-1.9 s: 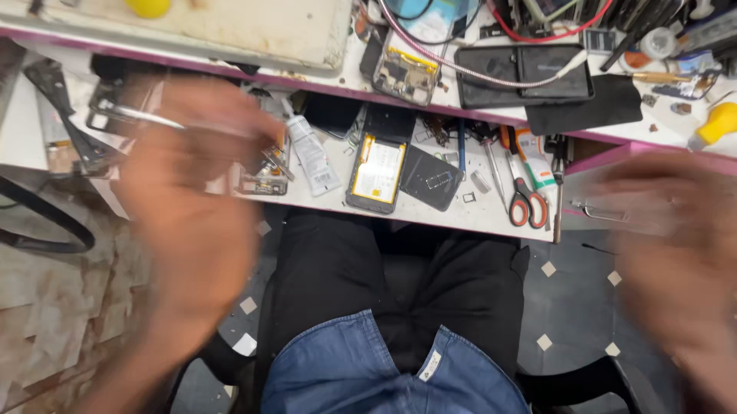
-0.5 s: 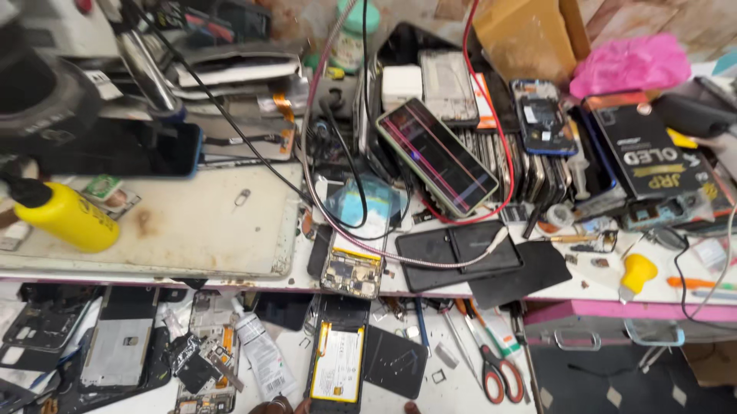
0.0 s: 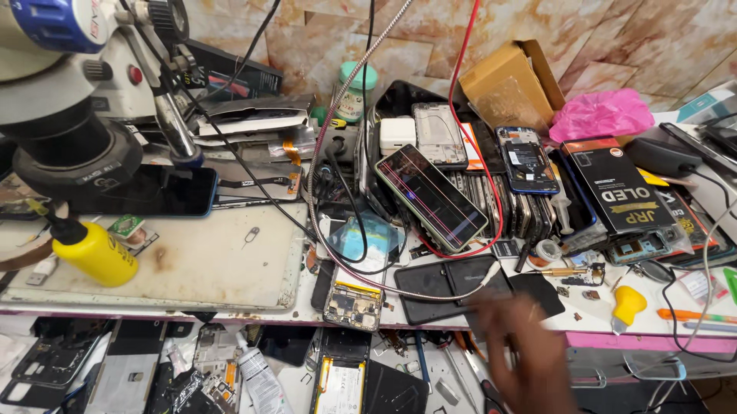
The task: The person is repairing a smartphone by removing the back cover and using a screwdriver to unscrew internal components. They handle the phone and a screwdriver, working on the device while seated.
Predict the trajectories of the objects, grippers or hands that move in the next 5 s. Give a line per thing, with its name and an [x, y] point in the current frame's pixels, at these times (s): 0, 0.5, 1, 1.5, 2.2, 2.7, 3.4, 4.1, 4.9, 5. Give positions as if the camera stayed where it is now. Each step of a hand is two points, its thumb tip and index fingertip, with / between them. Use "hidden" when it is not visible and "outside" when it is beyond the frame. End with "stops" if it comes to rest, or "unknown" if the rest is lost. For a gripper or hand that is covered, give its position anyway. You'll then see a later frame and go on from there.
dark teal smartphone with exposed battery: [342, 380] [342, 380] [342, 380] [342, 380] [359, 331] [379, 339] [401, 361] [388, 357] stops
right hand: [498, 310]/[498, 301] [467, 162]/[465, 135] [421, 361]/[422, 345] [385, 360]/[379, 352] [387, 341]/[380, 350] [396, 348]/[398, 351] [427, 366]/[415, 354] [416, 363]/[410, 353] [410, 370]/[397, 365] [410, 370]/[396, 363]

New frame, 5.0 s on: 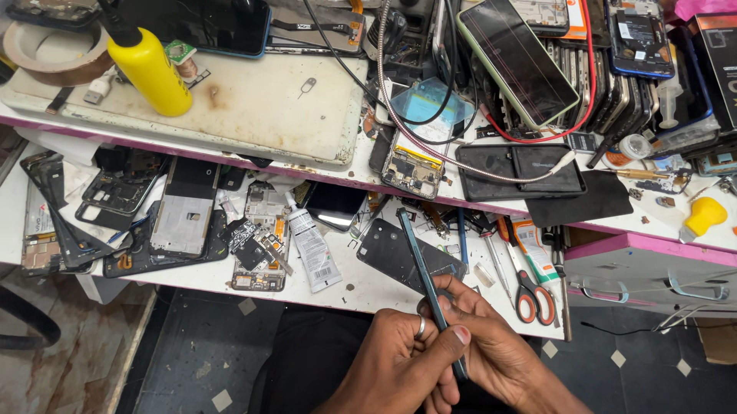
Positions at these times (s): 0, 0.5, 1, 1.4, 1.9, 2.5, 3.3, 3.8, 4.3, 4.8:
dark teal smartphone with exposed battery: [432, 294] [419, 287] [418, 271] [419, 269] [430, 278] [422, 277] [423, 278] [435, 277] [423, 313] [422, 318]
left hand: [461, 332]/[444, 383] [448, 314]/[441, 364] [419, 295]/[434, 333] [415, 290]/[428, 332] [413, 288]/[417, 333] [406, 283]/[407, 324] [420, 293]/[431, 338] [428, 312]/[437, 355] [360, 242]/[380, 244] [358, 268]/[363, 257]
right hand: [443, 299]/[427, 288] [440, 299]/[425, 286] [458, 298]/[449, 327] [447, 307]/[458, 340] [491, 278]/[471, 351] [472, 292]/[484, 344] [442, 306]/[453, 349] [456, 314]/[447, 342] [453, 346]/[438, 333] [455, 359]/[471, 343]

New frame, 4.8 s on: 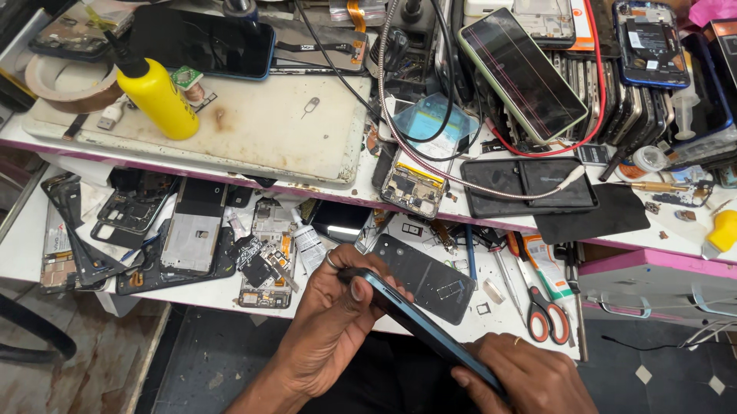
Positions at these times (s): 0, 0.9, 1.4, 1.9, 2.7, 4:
dark teal smartphone with exposed battery: [426, 332] [431, 359] [429, 368] [416, 352] [406, 350] [480, 346]
left hand: [361, 282]/[367, 271] [429, 338]/[417, 330] [409, 327]/[411, 322] [375, 298]/[382, 298] [352, 287]/[365, 289] [432, 366]/[397, 309]
right hand: [463, 374]/[479, 358] [449, 376]/[463, 372] [423, 408]/[447, 364] [431, 391]/[442, 361] [426, 404]/[434, 363] [531, 383]/[519, 350]

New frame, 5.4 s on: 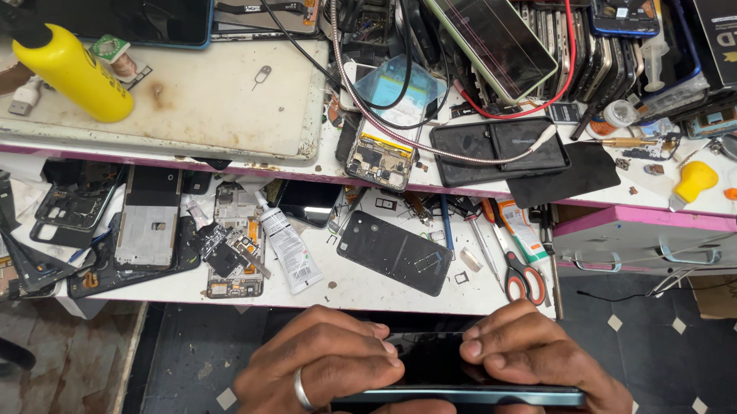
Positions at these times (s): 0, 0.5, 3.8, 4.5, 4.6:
dark teal smartphone with exposed battery: [451, 370] [442, 358] hidden [493, 285] [477, 282]
left hand: [438, 402]/[394, 365] [432, 383]/[390, 346] [505, 158]/[501, 171] [452, 240]/[443, 180] [444, 250]/[447, 204]
right hand: [498, 389]/[500, 360] [522, 389]/[500, 346] [558, 284]/[552, 252] [493, 270]/[446, 292] [471, 280]/[433, 300]

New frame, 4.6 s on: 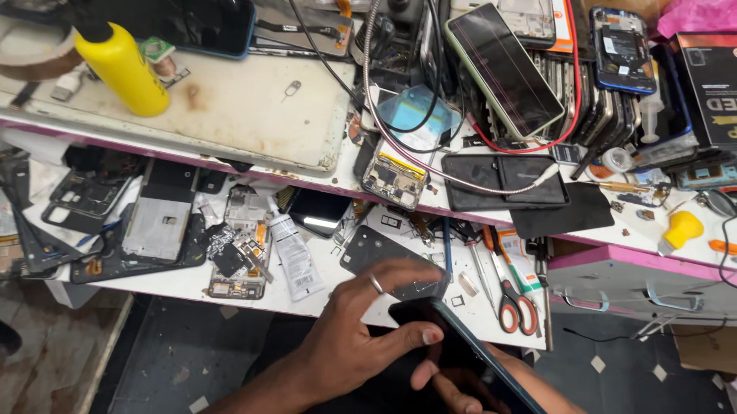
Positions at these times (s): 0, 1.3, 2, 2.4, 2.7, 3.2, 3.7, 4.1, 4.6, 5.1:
dark teal smartphone with exposed battery: [470, 359] [414, 379] [401, 388] [383, 389] [378, 394] [374, 390] [418, 362] [398, 402] [390, 395] [391, 402]
left hand: [437, 334]/[432, 283] [375, 369]/[365, 331] [395, 399]/[392, 362] [379, 389]/[370, 342] [367, 372]/[367, 343] [361, 366]/[359, 327] [374, 395]/[360, 338] outside outside outside
right hand: [460, 354]/[422, 380] [450, 359]/[443, 344] [425, 380]/[418, 360] [414, 399]/[407, 387] [406, 402]/[401, 397] [405, 401]/[401, 400] [435, 343]/[418, 348] [418, 356]/[400, 364] [407, 357]/[395, 358] [401, 363]/[393, 365]

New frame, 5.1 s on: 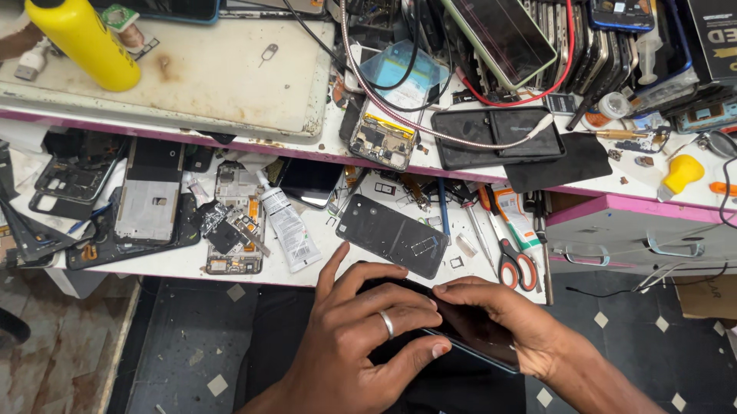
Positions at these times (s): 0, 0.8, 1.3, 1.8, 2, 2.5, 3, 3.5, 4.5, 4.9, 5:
dark teal smartphone with exposed battery: [435, 321] [427, 327] [397, 335] [432, 360] [432, 365] [435, 360] [432, 357] [442, 370] [456, 376] [454, 377] [443, 374]
left hand: [446, 357]/[433, 329] [463, 363]/[442, 334] [452, 362]/[415, 327] [470, 368]/[449, 346] [467, 379]/[443, 361] [483, 381]/[455, 363] [478, 390]/[455, 374] [486, 402]/[449, 378] [458, 375]/[448, 382] [445, 367]/[441, 372] [451, 359]/[452, 369]
right hand: [449, 291]/[439, 292] [448, 298]/[438, 298] [484, 369]/[469, 312] [469, 369]/[485, 342] [474, 380]/[492, 347] [482, 380]/[495, 354] [508, 387]/[520, 383] [513, 384]/[532, 385] [525, 381]/[564, 393] [524, 390]/[556, 394] [516, 386]/[543, 386]

